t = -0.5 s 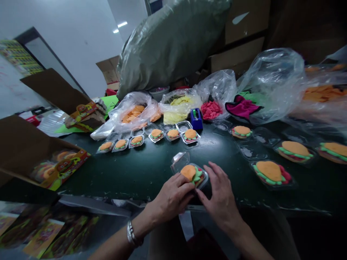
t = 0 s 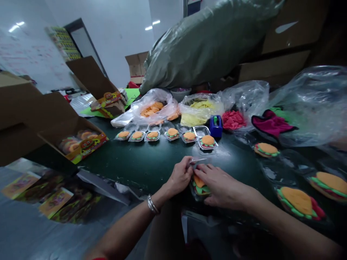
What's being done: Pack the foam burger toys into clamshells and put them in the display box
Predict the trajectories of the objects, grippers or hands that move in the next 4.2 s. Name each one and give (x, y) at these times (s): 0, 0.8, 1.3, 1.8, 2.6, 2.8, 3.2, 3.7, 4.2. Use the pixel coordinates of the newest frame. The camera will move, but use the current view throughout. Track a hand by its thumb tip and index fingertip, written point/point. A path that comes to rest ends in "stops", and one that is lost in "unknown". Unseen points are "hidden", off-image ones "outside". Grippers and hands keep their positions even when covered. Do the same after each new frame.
left hand: (193, 168)/(197, 161) (190, 167)/(197, 164) (192, 168)/(199, 164) (195, 167)/(201, 165) (193, 169)/(192, 158) (185, 191)/(183, 186) (194, 201)/(193, 193) (193, 198)/(191, 196) (194, 197)/(190, 199)
right hand: (208, 201)/(194, 176) (204, 207)/(195, 182) (207, 209)/(196, 183) (208, 204)/(197, 181) (205, 203)/(198, 183) (201, 202)/(197, 182) (199, 205)/(196, 187) (202, 202)/(196, 182) (203, 194)/(194, 179)

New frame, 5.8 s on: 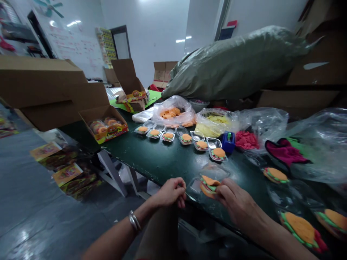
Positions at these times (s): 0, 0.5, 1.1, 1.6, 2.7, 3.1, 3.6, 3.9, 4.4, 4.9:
foam burger toy: (210, 186) (206, 173) (210, 175) (218, 179) (231, 185) (229, 182) stops
clear plastic clamshell: (211, 183) (206, 170) (211, 174) (217, 178) (226, 184) (224, 182) (226, 179) (228, 180) (227, 183) (225, 184)
clear plastic clamshell: (195, 188) (199, 170) (204, 171) (173, 156) (161, 149) stops
left hand: (188, 192)/(185, 190) (202, 183)/(202, 164) (207, 171)/(207, 171) (172, 153)/(170, 150) (230, 186)/(229, 187) (224, 187)/(227, 187) (225, 167)/(228, 157) (232, 173)/(237, 170) (224, 188)/(231, 173) (222, 189)/(229, 174)
right hand: (219, 192)/(218, 201) (209, 183)/(208, 189) (215, 184)/(214, 191) (221, 191)/(220, 197) (232, 201)/(241, 189) (233, 201)/(237, 190) (234, 197)/(243, 185) (230, 194)/(244, 176) (227, 194)/(231, 175) (227, 199)/(229, 178)

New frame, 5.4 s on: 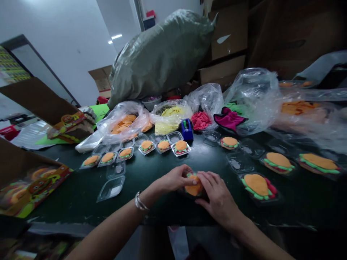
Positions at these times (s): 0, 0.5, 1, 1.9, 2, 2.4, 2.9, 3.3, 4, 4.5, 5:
foam burger toy: (194, 186) (203, 225) outside outside outside outside outside outside outside outside outside
clear plastic clamshell: (194, 186) (202, 224) outside outside outside outside outside outside outside outside outside
left hand: (200, 182)/(196, 175) (203, 232)/(198, 209) outside outside outside outside outside outside outside outside outside
right hand: (202, 196)/(195, 175) (215, 217)/(216, 218) outside outside outside outside outside outside outside outside outside

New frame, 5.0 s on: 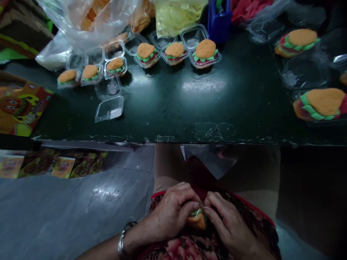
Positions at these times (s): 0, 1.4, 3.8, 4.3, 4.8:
foam burger toy: (196, 218) (188, 186) hidden hidden hidden
clear plastic clamshell: (196, 217) (188, 185) hidden hidden hidden
left hand: (198, 203)/(201, 211) (181, 168)/(177, 172) outside outside outside
right hand: (206, 206)/(208, 217) (200, 177)/(204, 189) outside outside outside

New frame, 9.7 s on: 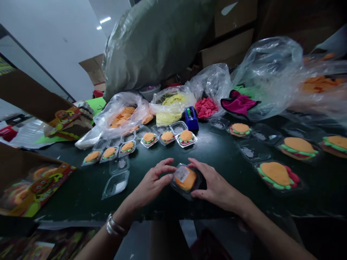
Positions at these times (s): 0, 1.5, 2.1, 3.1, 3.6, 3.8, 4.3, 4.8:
foam burger toy: (185, 179) (186, 182) (198, 171) (193, 172) (193, 180) (195, 178) (188, 175) (179, 172)
clear plastic clamshell: (186, 181) (187, 184) (198, 171) (193, 174) (193, 180) (195, 179) (188, 176) (179, 173)
small white label sticker: (182, 173) (179, 156) (190, 147) (184, 143) (171, 147) (176, 149) (164, 149) (170, 161)
left hand: (175, 176)/(181, 174) (178, 163)/(179, 158) (188, 155)/(190, 149) (184, 153)/(183, 144) (178, 164)/(169, 149) (186, 169)/(175, 151) (172, 167)/(162, 151) (161, 165)/(169, 162)
right hand: (194, 192)/(188, 160) (194, 198)/(188, 172) (200, 174)/(198, 161) (203, 173)/(196, 167) (207, 184)/(201, 172) (208, 180)/(203, 169) (190, 183)/(184, 171) (185, 185)/(193, 163)

